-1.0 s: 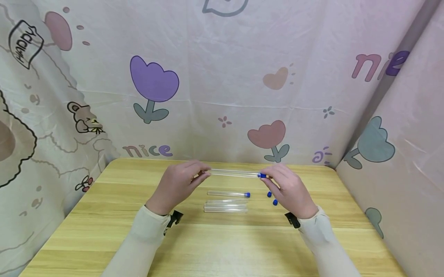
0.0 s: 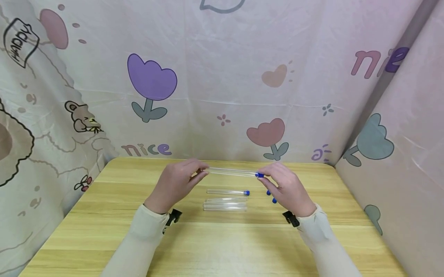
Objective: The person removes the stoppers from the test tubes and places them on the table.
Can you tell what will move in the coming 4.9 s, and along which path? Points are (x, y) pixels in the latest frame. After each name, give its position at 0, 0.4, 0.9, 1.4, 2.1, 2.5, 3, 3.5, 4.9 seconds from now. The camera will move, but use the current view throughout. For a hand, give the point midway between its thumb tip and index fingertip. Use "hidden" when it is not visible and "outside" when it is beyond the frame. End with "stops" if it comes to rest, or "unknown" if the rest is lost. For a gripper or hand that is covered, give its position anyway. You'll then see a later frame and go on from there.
clear test tube: (232, 172) (232, 171) (230, 169) (223, 188) (228, 194) stops
blue stopper: (259, 175) (260, 175) (264, 171) (265, 170) (268, 169) (268, 169) (264, 170) (261, 171) (274, 187)
left hand: (203, 174) (203, 174) (200, 174) (196, 188) (203, 193) (205, 196) (202, 191) (198, 166) (203, 175)
right hand: (254, 179) (254, 177) (259, 172) (259, 171) (259, 171) (259, 171) (255, 172) (255, 175) (271, 190)

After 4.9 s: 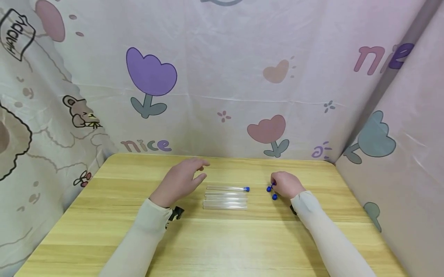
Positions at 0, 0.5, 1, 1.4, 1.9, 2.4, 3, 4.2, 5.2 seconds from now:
clear test tube: (227, 189) (227, 189) (227, 189) (227, 189) (227, 189) (227, 189) (227, 189) (226, 185) (235, 168)
blue stopper: (247, 189) (247, 189) (247, 189) (247, 189) (247, 189) (247, 189) (246, 189) (246, 185) (265, 168)
left hand: (203, 172) (203, 172) (203, 169) (203, 168) (206, 170) (203, 182) (205, 190) (206, 189) (203, 173)
right hand: (271, 187) (271, 182) (261, 167) (262, 172) (258, 174) (255, 177) (251, 180) (250, 183) (257, 171)

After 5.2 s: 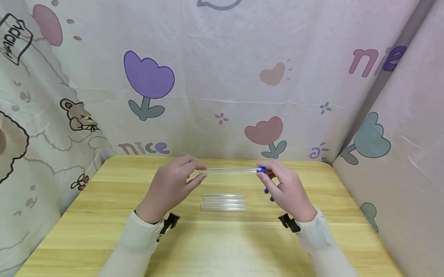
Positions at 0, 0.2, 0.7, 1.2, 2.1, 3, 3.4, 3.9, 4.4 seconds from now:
blue stopper: (262, 170) (263, 170) (258, 172) (257, 173) (255, 175) (258, 174) (255, 180) (256, 176) (253, 182)
right hand: (254, 173) (255, 173) (252, 176) (250, 176) (249, 179) (252, 180) (249, 185) (250, 180) (247, 186)

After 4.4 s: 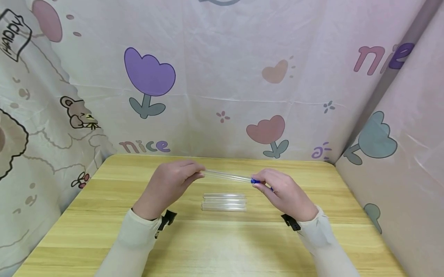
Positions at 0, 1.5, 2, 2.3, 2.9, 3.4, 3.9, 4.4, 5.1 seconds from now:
clear test tube: (228, 175) (226, 176) (229, 175) (229, 174) (226, 175) (225, 178) (226, 189) (227, 190) (224, 186)
left hand: (199, 175) (198, 176) (200, 177) (201, 178) (198, 176) (201, 181) (204, 187) (204, 190) (202, 172)
right hand: (248, 186) (247, 187) (249, 181) (250, 180) (245, 184) (251, 180) stops

